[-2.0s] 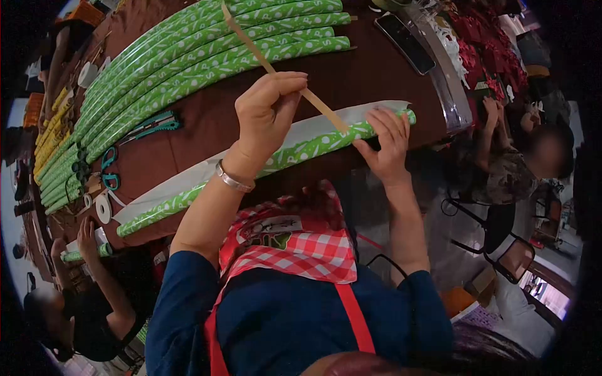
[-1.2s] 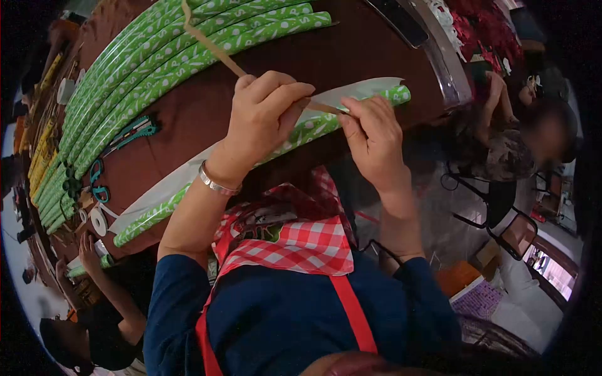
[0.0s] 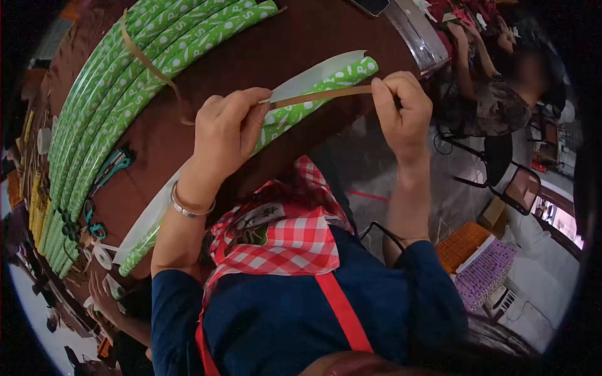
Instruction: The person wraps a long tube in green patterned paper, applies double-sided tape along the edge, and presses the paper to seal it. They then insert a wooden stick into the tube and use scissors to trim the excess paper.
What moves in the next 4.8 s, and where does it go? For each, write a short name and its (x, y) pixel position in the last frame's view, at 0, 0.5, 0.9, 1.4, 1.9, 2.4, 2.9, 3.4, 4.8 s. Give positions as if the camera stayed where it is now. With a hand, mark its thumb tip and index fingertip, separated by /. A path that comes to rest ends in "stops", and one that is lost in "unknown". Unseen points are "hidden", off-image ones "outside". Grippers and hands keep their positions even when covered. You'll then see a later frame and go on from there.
green patterned paper roll: (263, 134) (263, 134) (263, 134) (263, 134) (263, 134) (263, 134) (263, 134) (263, 134) (246, 143)
long brown paper strip: (186, 120) (190, 121) (192, 117) (196, 101) (195, 101) (194, 103) (194, 103) (193, 105) (189, 112)
left hand: (264, 105)/(267, 94) (259, 100)/(260, 87) (261, 105)/(261, 102) (255, 107)/(258, 102) (253, 108)/(254, 103) (252, 108)/(254, 103) (251, 108)/(253, 104) (250, 110)/(253, 104) (252, 108)/(248, 105)
right hand: (372, 83)/(380, 91) (374, 75)/(380, 86) (376, 58)/(375, 56) (372, 48)/(372, 46) (365, 47)/(368, 48) (364, 47)/(369, 47) (363, 46)/(369, 47) (362, 45)/(368, 48) (283, 115)/(286, 99)

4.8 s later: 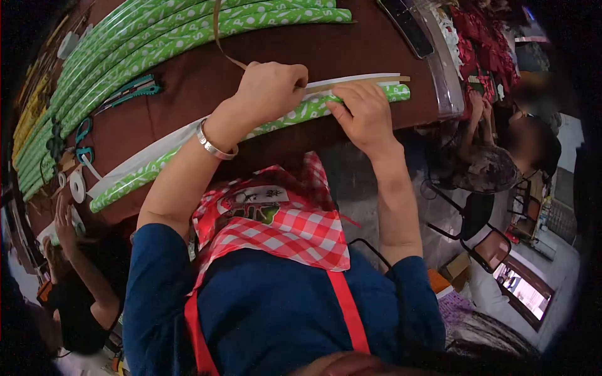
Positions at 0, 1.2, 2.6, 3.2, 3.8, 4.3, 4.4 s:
green patterned paper roll: (263, 125) (230, 131) (227, 132) (200, 146) (188, 152) (184, 153) (183, 153)
long brown paper strip: (245, 68) (196, 129) (199, 125) (180, 135) (172, 137) (169, 142) (168, 141)
white tape backing strip: (90, 167) (90, 167) (90, 167) (90, 167) (95, 166) (107, 144) (94, 147)
left hand: (300, 90)/(297, 86) (184, 134)/(182, 131) (184, 130)/(182, 129) (164, 133)/(160, 126) (141, 147)/(139, 146) (51, 165)/(51, 161) (41, 167)/(43, 163)
right hand: (329, 105)/(337, 93) (328, 103)/(335, 90) (326, 104)/(328, 92) (218, 150)/(206, 135) stops

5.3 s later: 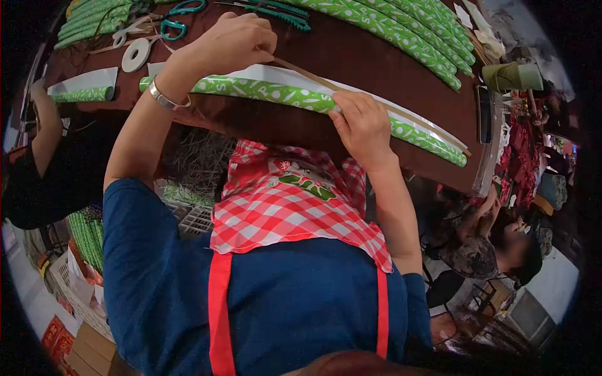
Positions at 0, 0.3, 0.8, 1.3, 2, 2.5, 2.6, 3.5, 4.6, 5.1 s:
green patterned paper roll: (296, 97) (296, 96) (288, 95) (288, 95) (291, 96) (278, 95) (267, 91) (265, 92) stops
long brown paper strip: (301, 71) (300, 75) (291, 77) (291, 77) (294, 78) (281, 77) (271, 74) (268, 76) stops
white tape backing strip: (127, 32) (127, 32) (127, 32) (127, 32) (127, 32) (147, 43) (143, 44) (129, 82) (107, 97) hidden
left hand: (268, 54)/(263, 50) (231, 55)/(226, 53) (217, 63)/(212, 60) (219, 64)/(213, 60) (212, 63)/(206, 53) (212, 65)/(211, 63) (212, 66)/(211, 62) (226, 70)/(222, 67) (147, 92)/(145, 97) (162, 72)/(162, 73)
right hand: (334, 114)/(335, 98) (333, 114)/(336, 98) (333, 115)/(335, 98) (334, 115)/(337, 96) (344, 120)/(346, 99) (291, 111)/(289, 90) (276, 107)/(275, 87) (278, 105)/(271, 83) stops

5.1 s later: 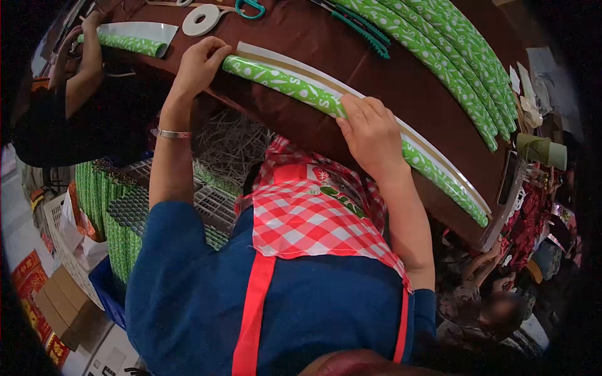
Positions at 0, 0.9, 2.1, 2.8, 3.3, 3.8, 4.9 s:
left hand: (229, 48)/(227, 49) (238, 37)/(240, 33) (234, 37)/(234, 31) (230, 45)/(236, 35) (234, 45)/(241, 40) (231, 44)/(237, 38) (238, 44)/(239, 41)

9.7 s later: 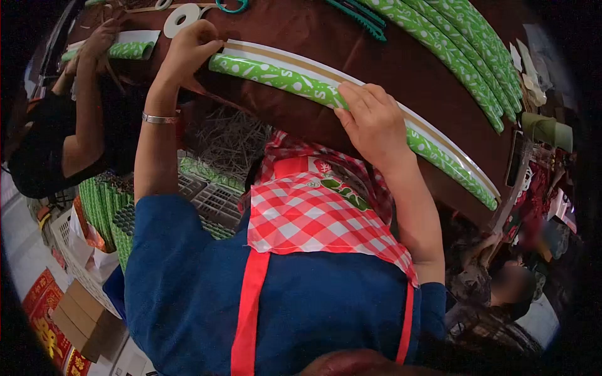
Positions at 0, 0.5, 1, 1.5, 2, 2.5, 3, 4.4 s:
green patterned paper roll: (329, 95) (331, 97) (337, 98) (390, 129) (409, 140) (394, 117) (400, 118) (348, 107)
long brown paper strip: (335, 77) (337, 79) (355, 85) (402, 114) (420, 124) (400, 106) (408, 106) (361, 87)
left hand: (218, 41)/(214, 38) (285, 87)/(274, 63) (289, 91)/(289, 57) (311, 100)/(323, 76) (304, 97)/(314, 75) (301, 83)/(317, 66) (325, 90)/(324, 58) (392, 151)/(418, 141)
right hand: (342, 111)/(342, 87) (342, 111)/(343, 88) (339, 113)/(342, 93) (391, 143)/(404, 127) (448, 182)/(467, 173) (456, 175)/(471, 167) (451, 170)/(469, 164) (466, 186)/(468, 180)

